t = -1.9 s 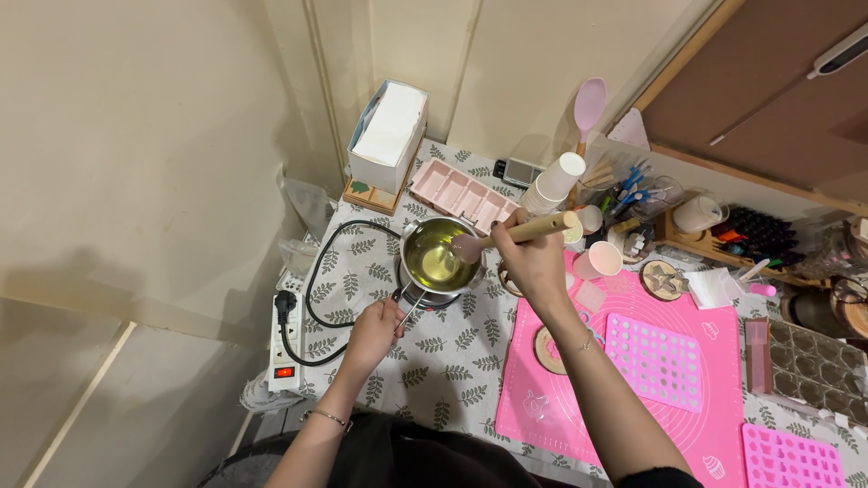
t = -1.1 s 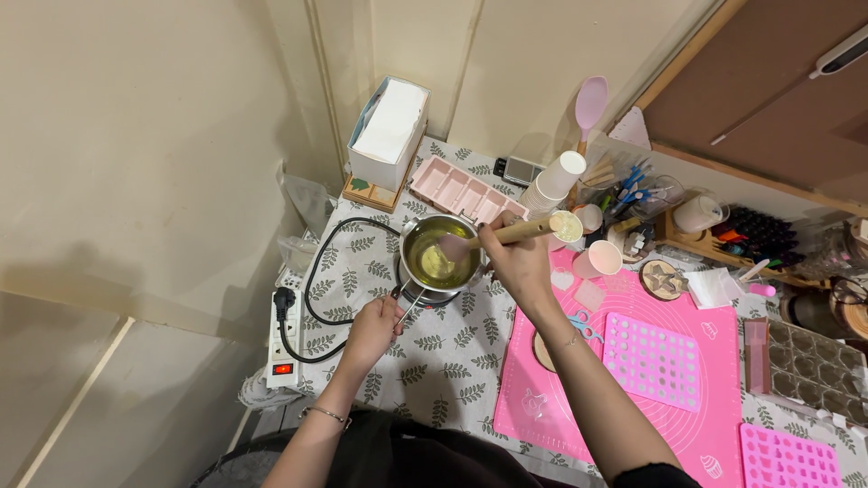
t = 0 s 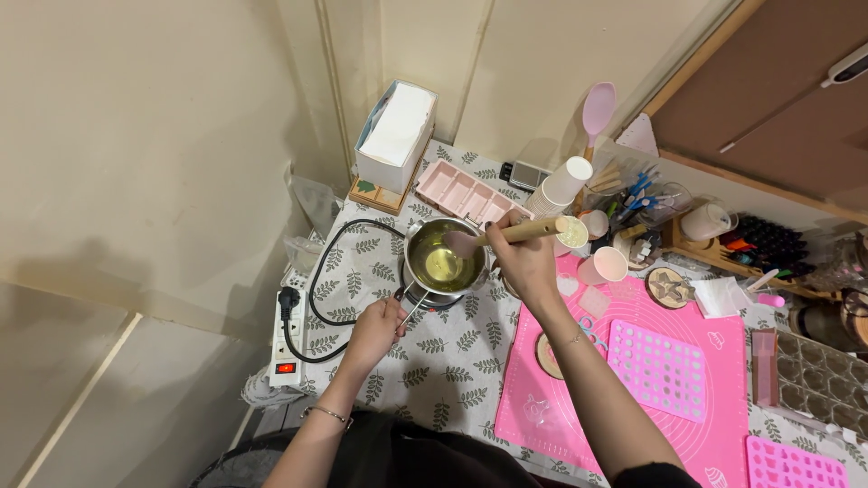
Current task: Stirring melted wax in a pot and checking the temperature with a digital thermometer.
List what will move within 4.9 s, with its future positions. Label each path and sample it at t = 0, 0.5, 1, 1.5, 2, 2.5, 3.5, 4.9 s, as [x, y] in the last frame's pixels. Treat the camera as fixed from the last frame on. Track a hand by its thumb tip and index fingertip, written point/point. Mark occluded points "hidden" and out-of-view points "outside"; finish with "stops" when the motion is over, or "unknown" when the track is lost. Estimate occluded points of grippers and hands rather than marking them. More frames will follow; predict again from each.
pink silicone spatula with wooden handle: [505, 235] [510, 234] [509, 241] [513, 244] [508, 242] [475, 251] [511, 245] [499, 266]
right hand: [489, 227]/[496, 237] [493, 225]/[499, 237] [495, 232]/[504, 246] [495, 235]/[503, 245] [493, 233]/[500, 246] [458, 246]/[463, 254] [495, 240]/[501, 252] [480, 257]/[489, 268]

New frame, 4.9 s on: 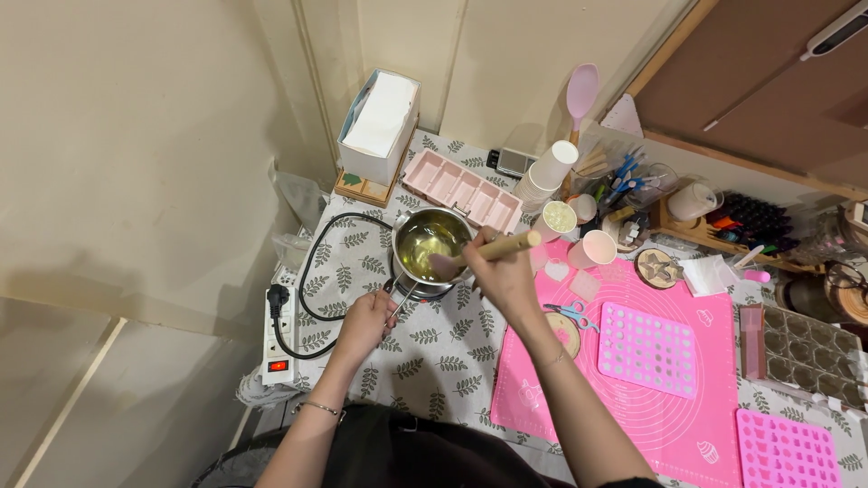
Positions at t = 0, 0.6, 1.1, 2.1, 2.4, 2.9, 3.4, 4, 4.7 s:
pink silicone spatula with wooden handle: [486, 252] [478, 245] [476, 241] [462, 245] [480, 232] [459, 238] [461, 244] [480, 238] [486, 232]
right hand: [467, 244]/[476, 255] [463, 239]/[471, 248] [460, 234]/[469, 240] [446, 239]/[456, 250] [465, 226]/[475, 236] [444, 229]/[451, 237] [444, 240]/[452, 251] [465, 232]/[474, 242] [472, 227]/[481, 239]

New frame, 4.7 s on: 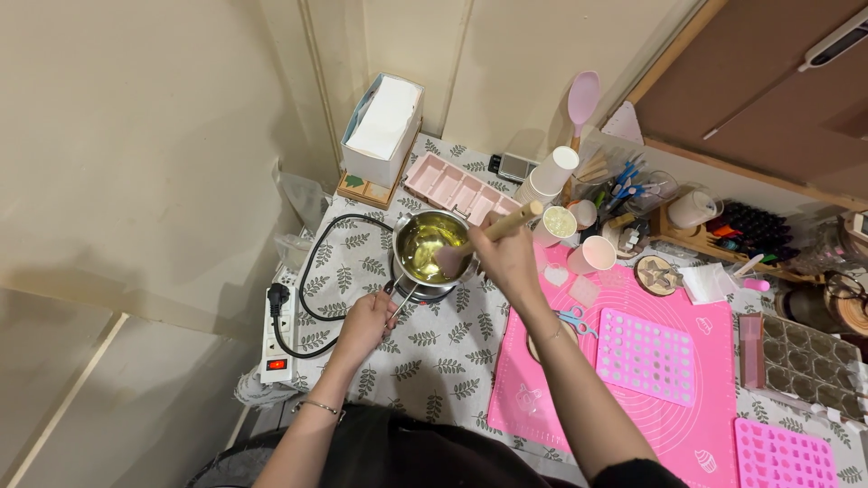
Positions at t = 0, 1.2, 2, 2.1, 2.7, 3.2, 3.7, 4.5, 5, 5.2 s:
pink silicone spatula with wooden handle: [488, 235] [466, 223] [479, 232] [485, 240] [483, 233] [448, 225] [479, 237] [483, 236] [479, 228] [478, 237]
right hand: [474, 229]/[484, 242] [449, 219]/[459, 232] [464, 226]/[473, 235] [470, 233]/[479, 244] [467, 228]/[476, 237] [432, 222]/[443, 232] [465, 229]/[471, 246] [469, 230]/[477, 245] [462, 221]/[474, 229] [462, 235]/[470, 244]

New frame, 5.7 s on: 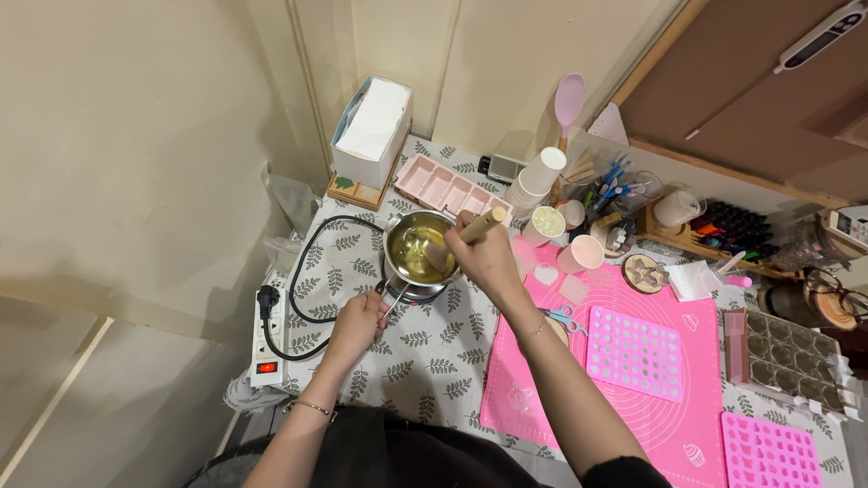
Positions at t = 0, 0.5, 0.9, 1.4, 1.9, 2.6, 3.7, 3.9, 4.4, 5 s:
pink silicone spatula with wooden handle: [467, 235] [460, 221] [503, 236] [521, 233] [525, 233] [519, 254] [511, 266] [510, 268] [507, 280] [504, 279]
left hand: [378, 291]/[384, 312] [379, 289]/[385, 311] [378, 291]/[388, 310] [366, 287]/[381, 308] [355, 288]/[362, 295] [363, 299]/[360, 298] [358, 296]/[359, 295] [353, 264]/[350, 259] [333, 155]/[338, 147] [343, 140]/[337, 133]
right hand: [450, 232]/[462, 240] [444, 220]/[453, 228] [492, 227]/[494, 238] [514, 223]/[514, 232] [517, 221]/[516, 230] [510, 245]/[510, 252] [502, 257]/[499, 267] [504, 258]/[501, 268] [509, 270]/[505, 280] [503, 269]/[498, 278]

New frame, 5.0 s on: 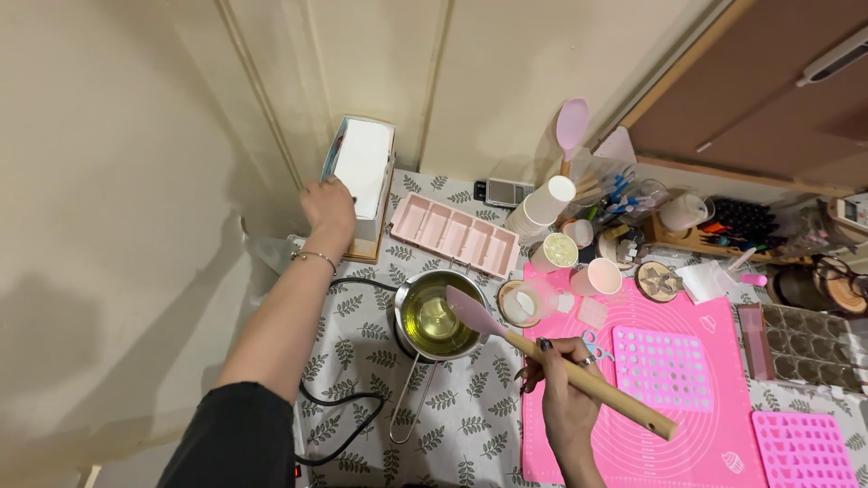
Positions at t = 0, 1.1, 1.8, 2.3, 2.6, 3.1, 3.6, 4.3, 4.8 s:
pink silicone spatula with wooden handle: [551, 358] [542, 369] [541, 367] [538, 365] [536, 368] [534, 368] [533, 368] [547, 369] [559, 377]
white paper tissue: hidden hidden hidden hidden hidden [365, 169] [360, 170] [345, 159] [280, 261]
left hand: [337, 196]/[329, 187] [352, 200]/[331, 183] [362, 210]/[351, 197] [339, 208]/[335, 204] [351, 206]/[333, 190] [354, 210]/[345, 199] [361, 215]/[352, 205] [304, 176]/[314, 173] [285, 290]/[286, 274]
right hand: [548, 347]/[543, 356] [544, 359]/[536, 365] [541, 358]/[532, 364] [537, 353]/[528, 361] [534, 356]/[527, 364] [534, 362]/[529, 364] [532, 361]/[525, 364] [544, 358]/[537, 366] [564, 368]/[561, 369]

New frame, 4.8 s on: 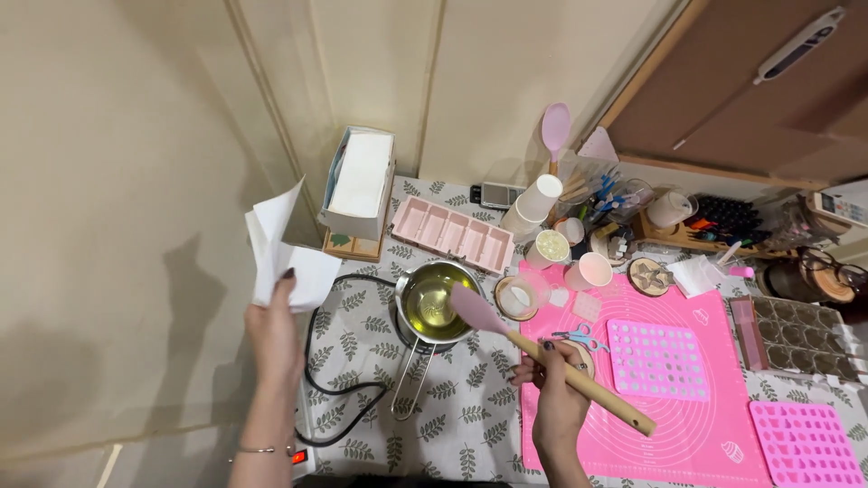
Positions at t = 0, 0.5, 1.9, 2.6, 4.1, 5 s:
pink silicone spatula with wooden handle: [545, 357] [547, 368] [545, 370] [577, 348] [612, 367] [764, 387]
white paper tissue: [283, 255] [299, 279] [325, 228] [377, 343] [537, 350] [628, 378]
left hand: [288, 281]/[289, 268] [306, 305]/[266, 279] [316, 266]/[322, 247] [362, 353]/[370, 339] [488, 358]/[530, 335] [585, 373]/[605, 360]
right hand: [549, 348]/[547, 350] [550, 362]/[540, 351] [546, 366]/[538, 356] [578, 349]/[560, 334] [658, 374]/[654, 380] [753, 374]/[733, 372]

